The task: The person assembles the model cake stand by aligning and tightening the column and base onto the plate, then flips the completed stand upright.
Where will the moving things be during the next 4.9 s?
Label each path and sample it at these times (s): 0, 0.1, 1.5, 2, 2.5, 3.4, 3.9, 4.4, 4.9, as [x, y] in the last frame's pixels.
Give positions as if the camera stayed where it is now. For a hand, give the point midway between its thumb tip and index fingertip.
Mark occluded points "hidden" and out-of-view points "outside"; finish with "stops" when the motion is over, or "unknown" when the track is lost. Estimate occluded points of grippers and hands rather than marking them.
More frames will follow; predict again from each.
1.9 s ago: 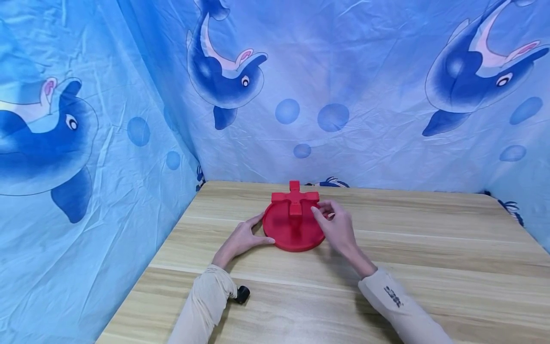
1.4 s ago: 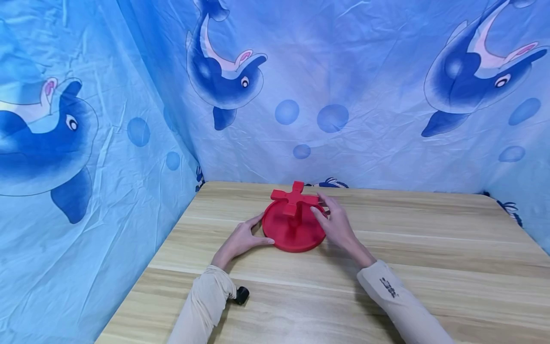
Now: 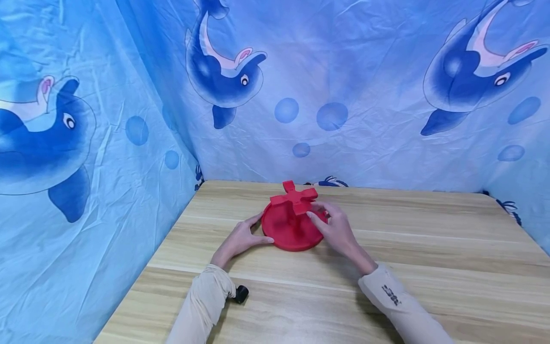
right hand: [305, 211] [307, 210] [311, 200] [307, 209] [314, 203] [311, 200] [308, 205] stops

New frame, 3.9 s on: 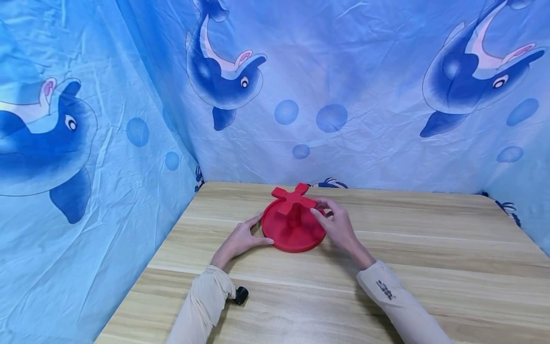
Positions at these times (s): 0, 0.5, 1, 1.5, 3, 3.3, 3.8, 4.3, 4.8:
red round cake stand plate: [293, 228] [293, 228] [294, 228] [293, 228] [295, 227] [294, 227] [296, 226] [303, 213] [309, 207]
red cross-shaped stand base: [294, 198] [294, 198] [294, 197] [294, 198] [294, 198] [293, 197] [295, 192] [302, 179] [308, 175]
left hand: [264, 227] [264, 227] [264, 227] [264, 227] [264, 225] [264, 225] [265, 223] [269, 211] [275, 207]
right hand: [308, 207] [307, 208] [306, 209] [305, 210] [318, 226] [317, 226] [319, 224] [331, 212] [337, 208]

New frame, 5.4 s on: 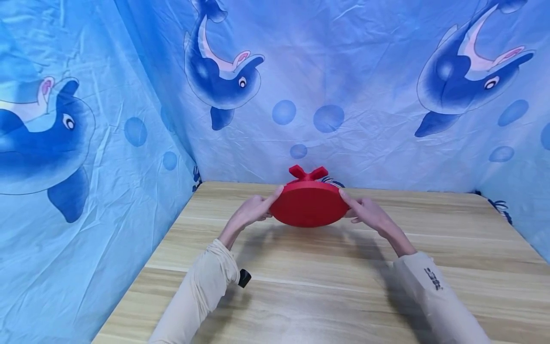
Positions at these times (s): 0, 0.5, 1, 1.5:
right hand: [337, 200] [343, 201] [347, 204] [349, 207]

